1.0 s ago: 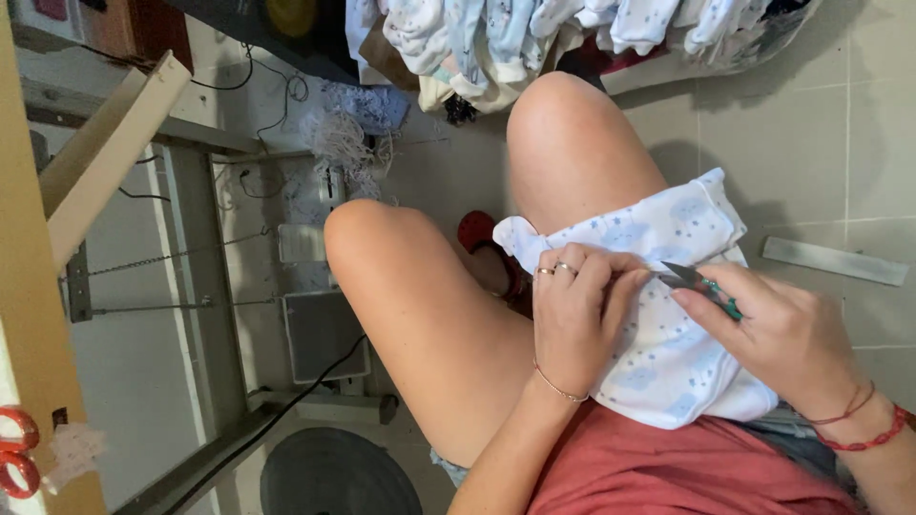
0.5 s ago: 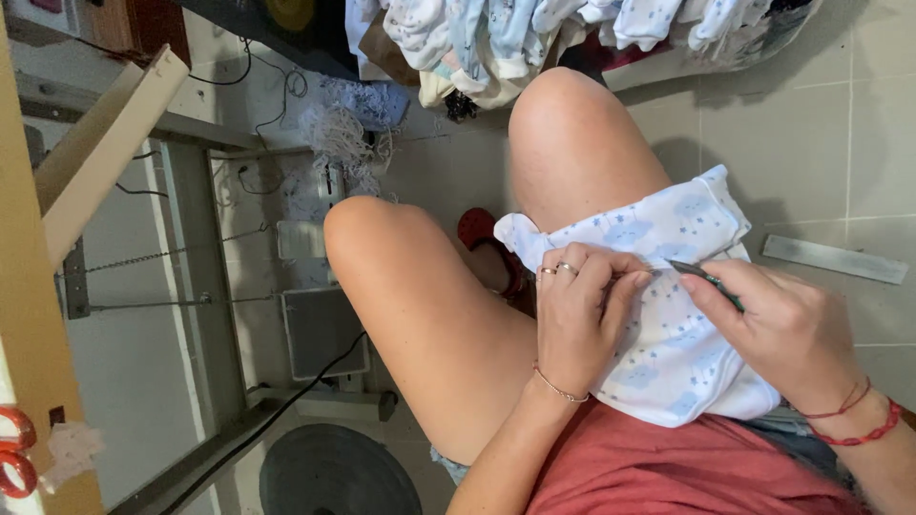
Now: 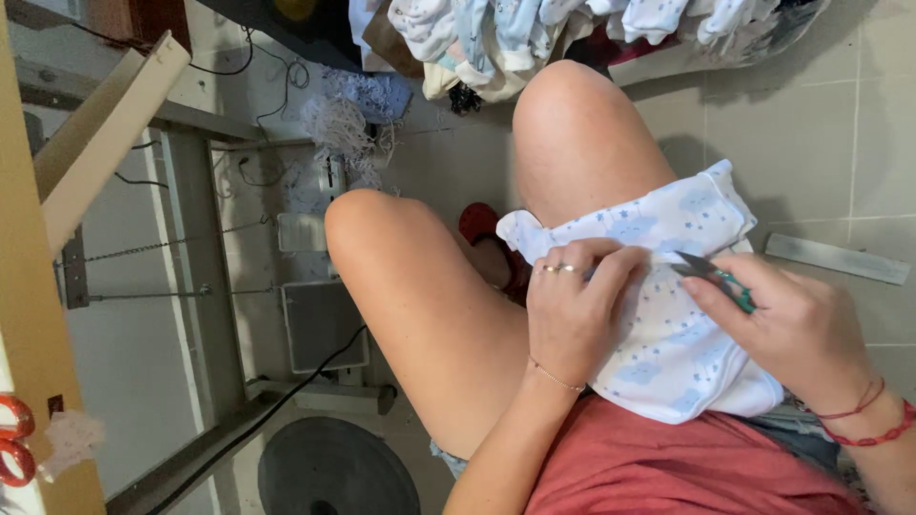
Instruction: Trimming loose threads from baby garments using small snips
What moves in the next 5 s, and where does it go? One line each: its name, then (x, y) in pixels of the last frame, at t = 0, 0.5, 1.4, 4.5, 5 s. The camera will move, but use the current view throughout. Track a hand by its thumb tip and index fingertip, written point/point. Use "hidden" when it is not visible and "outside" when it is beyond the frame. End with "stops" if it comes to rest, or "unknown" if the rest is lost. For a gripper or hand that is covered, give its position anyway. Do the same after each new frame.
green-handled thread snips: (711, 278) (709, 276) (697, 269) hidden (799, 240)
white baby garment with blue stars: (670, 302) (673, 301) (650, 298) hidden hidden
white cloud-print baby bodysuit: hidden hidden hidden (610, 202) (680, 336)
left hand: (633, 263)/(634, 257) (632, 261)/(636, 266) (587, 272)/(587, 281) (495, 216)/(499, 165) (598, 283)/(566, 282)
right hand: (697, 288)/(720, 275) (695, 274)/(711, 278) (679, 283)/(699, 269) unknown

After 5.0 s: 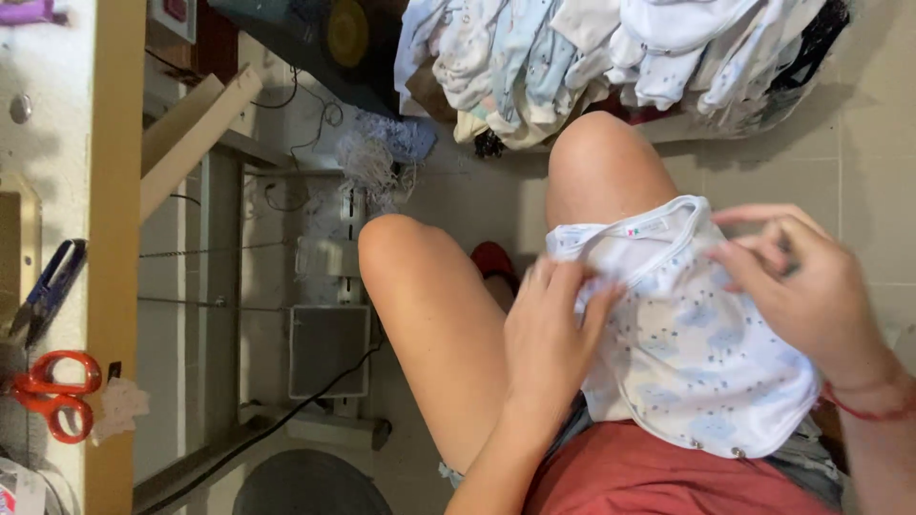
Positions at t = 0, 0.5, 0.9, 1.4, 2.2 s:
green-handled thread snips: (784, 257) (734, 234) (721, 218) (690, 224) (690, 219)
white cloud-print baby bodysuit: (687, 336) (689, 320) (700, 312) stops
left hand: (616, 287)/(588, 287) (631, 186)/(610, 194) (640, 179)/(630, 199) (629, 190)/(634, 198) (630, 195)/(628, 197)
right hand: (716, 252)/(785, 285) (702, 244)/(708, 228) (701, 228)/(714, 210) (674, 231)/(686, 238) (670, 226)/(707, 245)

